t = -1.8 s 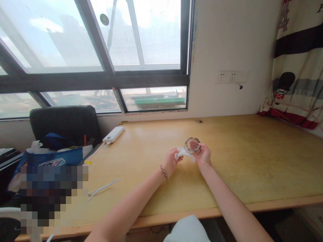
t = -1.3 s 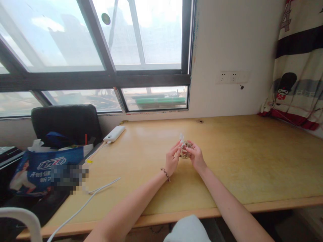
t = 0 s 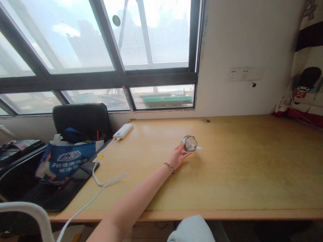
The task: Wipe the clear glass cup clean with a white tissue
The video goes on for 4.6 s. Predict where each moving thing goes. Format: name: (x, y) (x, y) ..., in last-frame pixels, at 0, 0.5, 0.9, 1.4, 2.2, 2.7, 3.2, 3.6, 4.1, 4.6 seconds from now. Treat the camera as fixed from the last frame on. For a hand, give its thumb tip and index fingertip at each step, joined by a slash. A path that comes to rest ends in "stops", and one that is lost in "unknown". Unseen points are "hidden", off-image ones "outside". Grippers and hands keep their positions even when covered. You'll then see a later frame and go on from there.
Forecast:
clear faceted glass cup: (189, 143) (188, 142) (190, 143) (197, 153) (188, 146) (192, 150) (191, 147) (188, 148) (197, 144) (195, 149)
white tissue: (198, 149) (194, 147) (190, 139) (198, 142) (187, 148) (188, 142) (190, 146) (185, 139) (187, 137) (188, 140)
left hand: (183, 145)/(187, 144) (184, 146)/(187, 143) (188, 149)/(189, 144) (196, 157)/(199, 148) (184, 146)/(188, 144) (191, 152)/(190, 143) (189, 150)/(192, 146) (183, 146)/(183, 140) (194, 157)/(190, 143) (187, 149)/(189, 142)

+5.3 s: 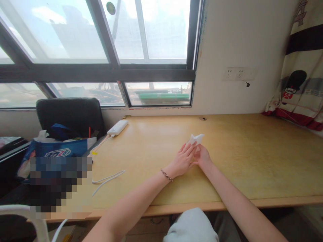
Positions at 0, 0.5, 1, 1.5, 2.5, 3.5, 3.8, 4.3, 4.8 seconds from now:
clear faceted glass cup: (190, 147) (188, 149) (196, 142) (198, 144) (189, 141) (189, 146) (187, 145) (187, 144) (191, 143)
white tissue: (196, 139) (187, 137) (187, 147) (196, 141) (183, 147) (184, 138) (183, 141) (188, 142) (182, 138)
left hand: (199, 164)/(198, 146) (184, 143)/(188, 139) (185, 145)/(193, 147) (200, 165)/(201, 148) (179, 140)/(188, 144) (191, 159)/(189, 141) (191, 156)/(189, 141) (188, 150)/(185, 140) (188, 151)/(185, 139)

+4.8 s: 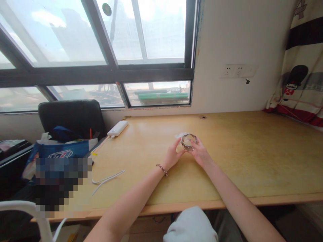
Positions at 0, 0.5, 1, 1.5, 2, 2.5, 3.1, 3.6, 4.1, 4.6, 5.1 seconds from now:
clear faceted glass cup: (189, 142) (189, 144) (192, 143) (189, 143) (191, 147) (192, 142) (194, 143) (191, 143) (184, 143) (207, 129) (222, 127)
white tissue: (180, 137) (183, 137) (182, 136) (191, 140) (188, 140) (197, 142) (189, 136) (185, 149) (179, 149) (185, 146) (186, 147)
left hand: (187, 151)/(183, 138) (188, 154)/(189, 147) (187, 152)/(189, 142) (189, 154)/(196, 148) (185, 152)/(190, 149) (194, 161)/(201, 149) (194, 156)/(193, 142) (184, 144)/(189, 147) (180, 144)/(182, 145) (183, 145)/(185, 145) (182, 143)/(184, 147)
right hand: (192, 141)/(193, 135) (197, 138)/(193, 139) (198, 138)/(194, 139) (196, 141)/(191, 137) (198, 139)/(193, 140) (199, 140)/(196, 138) (198, 140)/(195, 137) (197, 140)/(193, 138) (185, 149)/(185, 146) (204, 134)/(206, 134) (222, 131)/(222, 129)

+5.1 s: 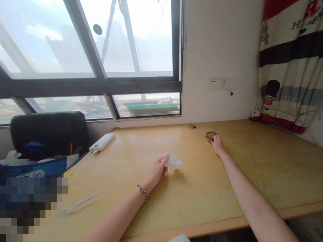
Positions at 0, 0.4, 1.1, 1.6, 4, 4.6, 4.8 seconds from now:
left hand: (168, 157)/(172, 161) (168, 157)/(171, 159) (169, 157)/(171, 160) (168, 157)/(173, 158) (169, 161)/(172, 157) (164, 162)/(166, 160) (164, 162)/(164, 161)
right hand: (211, 142)/(212, 140) (215, 141)/(214, 138) (184, 148)/(185, 144) (182, 156)/(181, 158) (182, 158)/(180, 156) (185, 161)/(182, 161) (184, 161)/(183, 162)

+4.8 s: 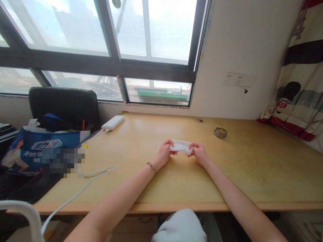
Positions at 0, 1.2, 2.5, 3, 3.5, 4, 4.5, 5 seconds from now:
white tissue: (181, 147) (184, 153) (184, 149) (185, 152) (187, 150) (190, 148) (192, 147) (186, 156)
left hand: (173, 147)/(173, 146) (185, 152)/(184, 152) (186, 155)/(187, 154) (186, 154)/(186, 161) (186, 154)/(187, 160) (187, 155)/(189, 160) (182, 149)/(183, 154) (186, 152)/(189, 148)
right hand: (191, 149)/(190, 150) (189, 145)/(190, 138) (190, 144)/(180, 150) (191, 143)/(182, 148) (196, 139)/(189, 139) (199, 138)/(194, 138) (200, 138)/(196, 137) (191, 148)/(187, 143)

